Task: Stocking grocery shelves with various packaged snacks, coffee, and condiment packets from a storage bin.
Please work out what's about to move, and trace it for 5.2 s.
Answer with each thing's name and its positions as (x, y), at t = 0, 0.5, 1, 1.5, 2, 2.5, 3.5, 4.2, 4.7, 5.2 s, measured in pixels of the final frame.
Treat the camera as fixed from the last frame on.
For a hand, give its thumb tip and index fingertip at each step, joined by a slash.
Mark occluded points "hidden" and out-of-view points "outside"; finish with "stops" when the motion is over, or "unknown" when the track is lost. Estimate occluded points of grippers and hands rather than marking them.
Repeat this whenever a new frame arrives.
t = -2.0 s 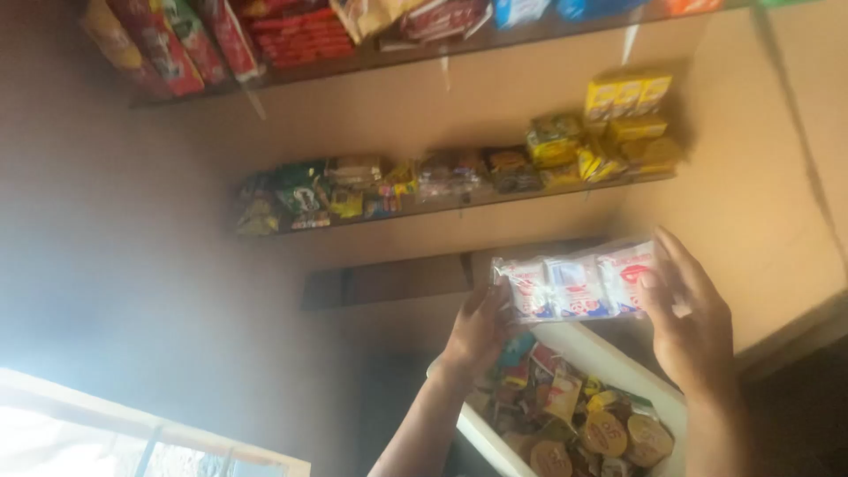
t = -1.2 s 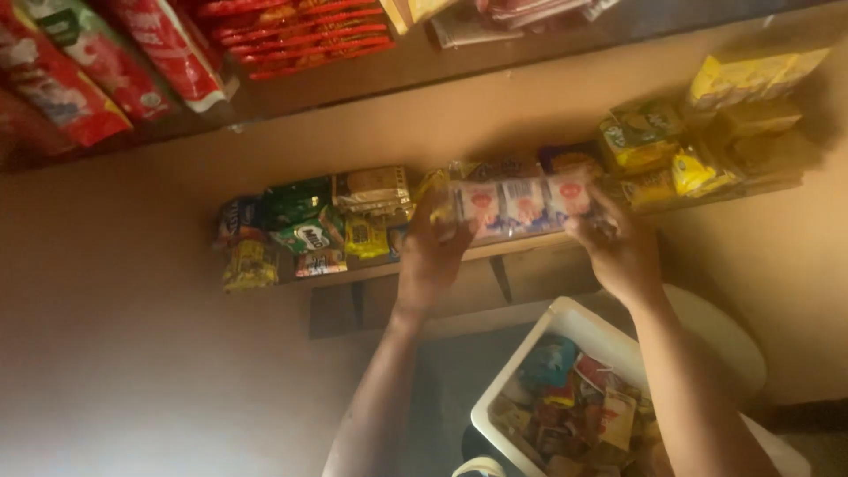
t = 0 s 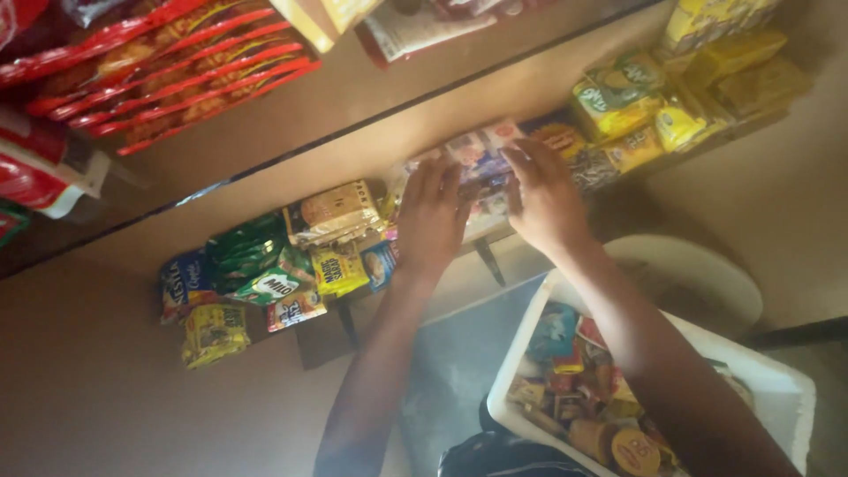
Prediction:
brown Chubby snack pack: hidden hidden hidden hidden hidden (594, 400) (693, 308) outside hidden hidden
pale yellow and red packet: (623, 395) (623, 395) (623, 395) (623, 395) (587, 363) (537, 370) stops
left hand: (472, 205)/(457, 166) (512, 229)/(509, 200) (586, 371)/(585, 359) (601, 429)/(595, 415) (577, 387)/(559, 376) (596, 419)/(584, 386) (817, 401)/(768, 319) unknown
right hand: (515, 176)/(507, 150) (527, 198)/(518, 182) (620, 372)/(613, 367) (641, 405)/(639, 389) (612, 403)/(601, 383) (614, 387)/(639, 374) outside/(841, 343) unknown

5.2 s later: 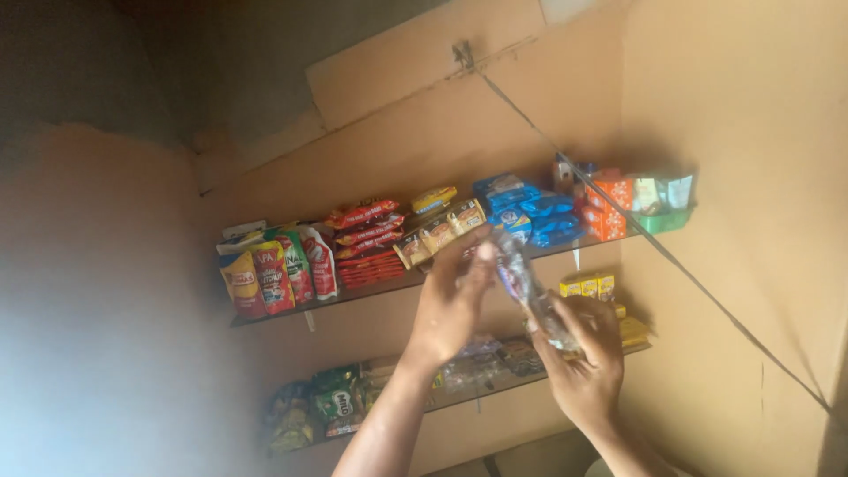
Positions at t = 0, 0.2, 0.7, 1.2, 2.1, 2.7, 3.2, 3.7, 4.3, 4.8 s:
brown Chubby snack pack: (527, 289) (510, 312) (544, 429) outside (474, 367) (471, 376) (438, 374) stops
left hand: (493, 257)/(483, 232) (490, 293)/(475, 257) (525, 428)/(497, 389) outside/(476, 463) (449, 368)/(440, 348) (458, 382)/(447, 357) outside outside outside outside
right hand: (538, 332)/(554, 296) (548, 339)/(527, 314) (564, 421)/(569, 385) outside/(544, 461) (479, 355)/(478, 345) (472, 369)/(469, 346) outside outside outside outside

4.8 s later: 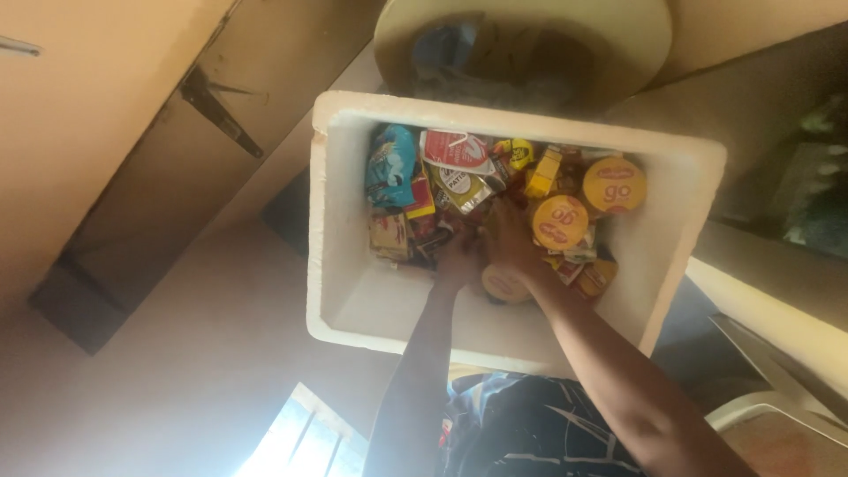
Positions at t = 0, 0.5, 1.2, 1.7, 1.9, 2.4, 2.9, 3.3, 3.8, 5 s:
red coffee sachet: hidden hidden hidden hidden hidden (466, 249) (428, 300) (380, 374) hidden hidden
left hand: (482, 234)/(479, 238) (471, 226)/(435, 206) (448, 228)/(430, 201) (473, 231)/(470, 209) (477, 241)/(483, 213) (465, 257)/(471, 246) (436, 310)/(412, 283) (331, 338)/(351, 333) unknown
right hand: (481, 228)/(495, 197) (487, 256)/(489, 223) (499, 212)/(509, 192) (499, 192)/(495, 187) (496, 176)/(488, 178) (477, 226)/(476, 236) (447, 330)/(452, 335) (418, 426)/(411, 389) unknown

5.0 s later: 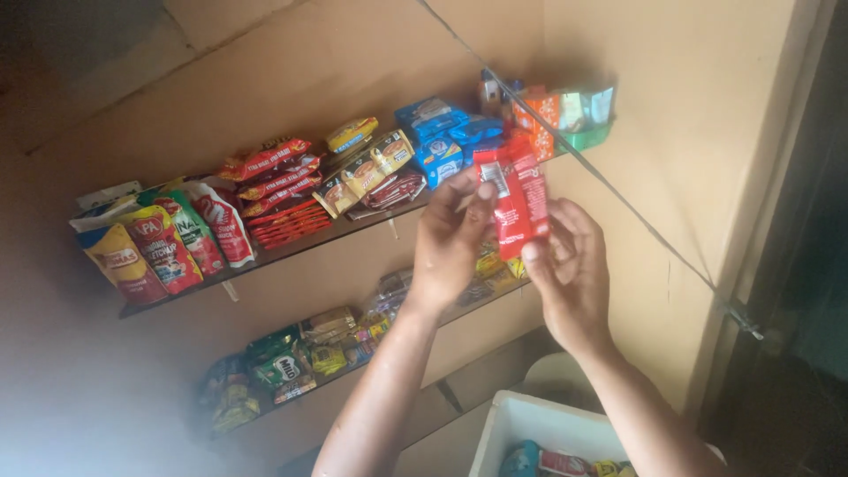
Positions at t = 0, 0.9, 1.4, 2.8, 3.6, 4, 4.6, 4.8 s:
red coffee sachet: (511, 199) (517, 251) (545, 341) (388, 339) (387, 341) (363, 331) stops
left hand: (486, 192)/(486, 171) (484, 254)/(487, 239) (539, 358)/(524, 333) (383, 348)/(371, 333) (386, 353)/(374, 333) (497, 426)/(500, 426) outside outside
right hand: (525, 256)/(556, 201) (550, 264)/(565, 241) (555, 318)/(552, 306) (405, 340)/(401, 336) (404, 354)/(401, 336) (508, 412)/(504, 405) outside outside

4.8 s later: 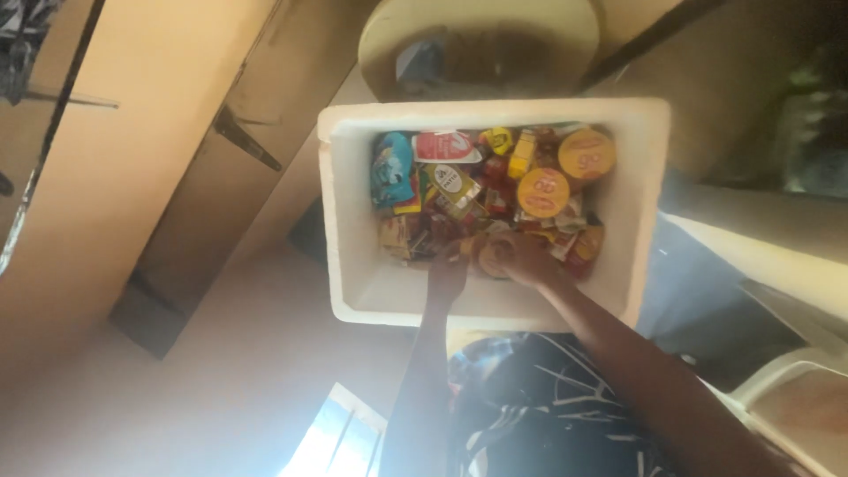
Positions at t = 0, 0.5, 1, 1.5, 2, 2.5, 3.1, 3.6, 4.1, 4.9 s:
red coffee sachet: hidden hidden (456, 250) (447, 260) (432, 437) hidden hidden hidden hidden hidden
left hand: (467, 254)/(458, 243) (452, 230)/(442, 226) (437, 256)/(430, 250) (397, 256)/(402, 245) unknown
right hand: (491, 252)/(490, 239) (450, 228)/(441, 227) (476, 260)/(468, 246) (485, 296)/(478, 292) outside unknown

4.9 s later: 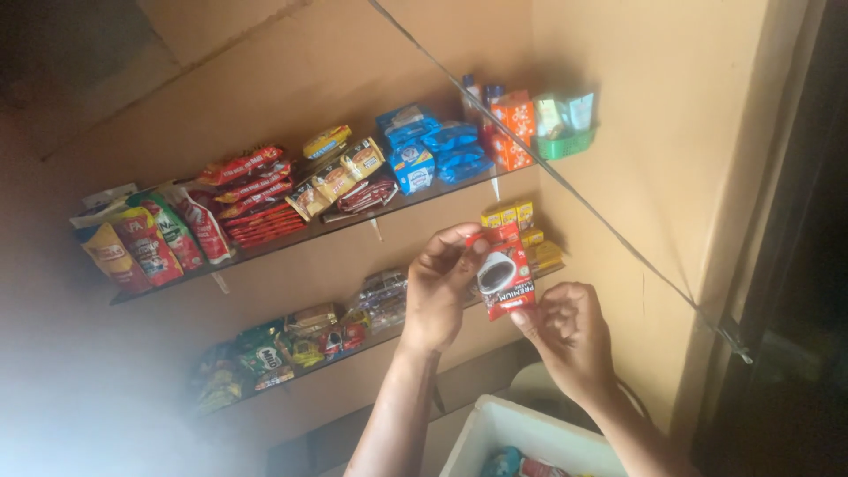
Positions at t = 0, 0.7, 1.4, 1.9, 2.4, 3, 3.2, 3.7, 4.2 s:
red coffee sachet: (502, 272) (478, 333) (361, 315) (353, 314) (352, 316) (337, 312) stops
left hand: (480, 249)/(479, 230) (444, 335)/(450, 334) (336, 316)/(329, 309) (338, 316)/(329, 301) (337, 319)/(327, 301) (394, 348)/(393, 341) (461, 405)/(466, 400) outside outside
right hand: (519, 316)/(534, 301) (498, 321)/(497, 321) (366, 315)/(372, 293) (352, 314)/(347, 298) (352, 328)/(345, 303) (399, 353)/(400, 341) (464, 414)/(464, 401) outside outside

